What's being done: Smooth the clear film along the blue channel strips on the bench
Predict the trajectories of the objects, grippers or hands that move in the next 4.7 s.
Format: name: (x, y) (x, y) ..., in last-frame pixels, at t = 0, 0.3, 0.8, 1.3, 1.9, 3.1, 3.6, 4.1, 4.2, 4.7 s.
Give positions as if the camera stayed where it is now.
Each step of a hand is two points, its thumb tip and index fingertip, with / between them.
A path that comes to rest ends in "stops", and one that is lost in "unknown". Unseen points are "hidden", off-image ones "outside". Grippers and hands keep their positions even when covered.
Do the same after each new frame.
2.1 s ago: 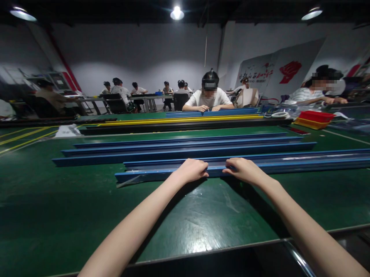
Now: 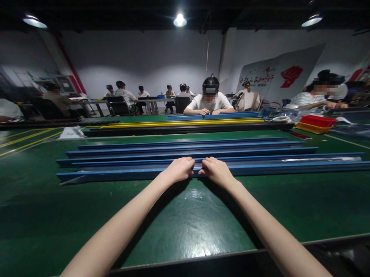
blue channel strip: (217, 168) (208, 168) (196, 168) (185, 168) (163, 170) (156, 167) (161, 163) (162, 156) stops
left hand: (191, 171)/(192, 170) (179, 171)/(180, 170) (166, 170)/(166, 169) (186, 169)/(185, 167) (162, 170)/(162, 170) (165, 158)/(165, 153) (165, 155)/(164, 153) (162, 149)/(162, 147) stops
right hand: (199, 172)/(203, 170) (211, 170)/(214, 169) (206, 168)/(210, 169) (194, 169)/(200, 169) (226, 169)/(231, 170) (212, 154)/(215, 148) (211, 152)/(212, 152) (205, 146)/(206, 147) stops

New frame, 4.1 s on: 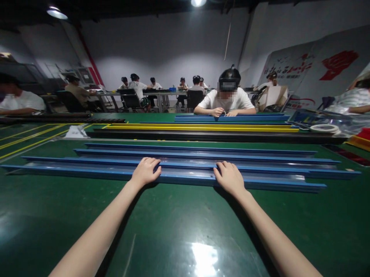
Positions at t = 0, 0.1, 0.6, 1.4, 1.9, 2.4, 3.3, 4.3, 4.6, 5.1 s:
blue channel strip: (200, 152) (200, 152) (200, 152) (200, 152) (198, 154) (199, 155) (192, 164) (185, 190) (158, 188) (146, 184)
left hand: (160, 167)/(161, 163) (160, 165)/(161, 162) (160, 162)/(159, 160) (167, 157)/(164, 160) (184, 156)/(188, 145) (184, 157)/(186, 145) (167, 178)/(173, 157) (153, 214)/(163, 185) (181, 215)/(187, 186) (245, 224)/(231, 198)
right hand: (215, 168)/(216, 167) (214, 167)/(215, 166) (212, 166)/(214, 164) (217, 166)/(218, 166) (216, 155)/(218, 146) (215, 157)/(217, 146) (217, 178)/(221, 160) (207, 218)/(212, 193) (229, 218)/(227, 194) (251, 214)/(250, 197)

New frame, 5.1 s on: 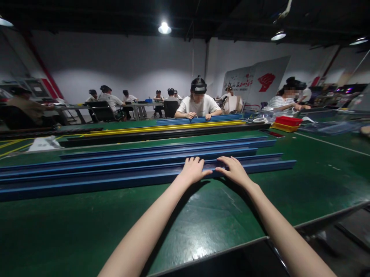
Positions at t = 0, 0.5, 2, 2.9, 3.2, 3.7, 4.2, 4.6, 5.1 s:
blue channel strip: (136, 176) (139, 176) (95, 180) (77, 183) (73, 183) (85, 180) (87, 182) (90, 183) (91, 183)
left hand: (212, 172)/(204, 163) (210, 165)/(201, 164) (184, 165)/(183, 163) (189, 164)/(188, 164) (189, 164)/(187, 165) (213, 165)/(210, 166) (214, 172)/(208, 170) stops
right hand: (216, 168)/(215, 161) (218, 170)/(218, 160) (210, 171)/(212, 160) (194, 174)/(200, 161) (209, 173)/(207, 164) (218, 170)/(222, 170) (222, 171)/(224, 169) stops

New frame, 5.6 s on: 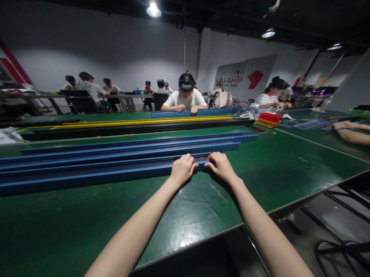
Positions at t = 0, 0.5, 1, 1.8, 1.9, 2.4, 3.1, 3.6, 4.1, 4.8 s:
clear plastic film: hidden hidden hidden hidden hidden hidden (202, 162) (198, 174) stops
left hand: (197, 164)/(193, 165) (197, 165)/(193, 165) (197, 164)/(193, 164) (197, 164)/(193, 165) (197, 164)/(193, 165) (198, 164)/(193, 164) (199, 176)/(196, 170) (198, 201)/(193, 182) (196, 194)/(192, 187) (196, 187)/(193, 185)

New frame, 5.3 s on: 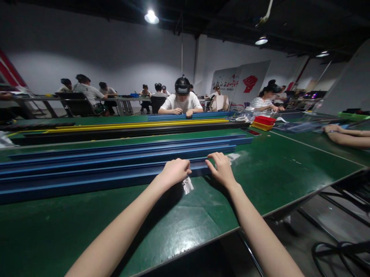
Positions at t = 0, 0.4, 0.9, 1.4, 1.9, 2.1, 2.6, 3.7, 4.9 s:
blue channel strip: (47, 187) (45, 187) (43, 188) (41, 187) (38, 188) (37, 189) (37, 188) (34, 187) (32, 186)
clear plastic film: (185, 182) (177, 178) (157, 171) (144, 172) (136, 173) (135, 173) (125, 171) (123, 170) (116, 170)
left hand: (189, 172)/(188, 172) (186, 162)/(185, 162) (187, 162)/(185, 161) (191, 168)/(189, 159) (190, 166)/(188, 158) (187, 165)/(186, 157) (182, 162)/(180, 157) stops
right hand: (207, 161)/(207, 159) (199, 166)/(196, 155) (195, 166)/(194, 158) (201, 163)/(200, 156) (195, 164)/(194, 157) (198, 162)/(196, 157) (204, 160)/(202, 157) (198, 162)/(195, 156) (202, 161)/(199, 157)

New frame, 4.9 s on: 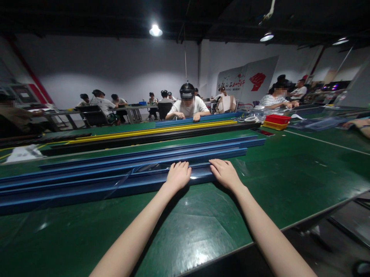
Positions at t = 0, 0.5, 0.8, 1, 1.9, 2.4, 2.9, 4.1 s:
blue channel strip: (55, 195) (55, 196) (55, 195) (54, 195) (45, 197) (46, 198) (50, 196) (58, 196)
clear plastic film: (127, 178) (127, 179) (126, 179) (126, 179) (140, 178) (145, 178) hidden hidden
left hand: (190, 168)/(189, 164) (190, 168)/(189, 165) (190, 168)/(189, 165) (190, 168)/(189, 165) (189, 166)/(189, 165) (190, 168)/(189, 166) (188, 169)/(191, 162) (192, 170)/(193, 171)

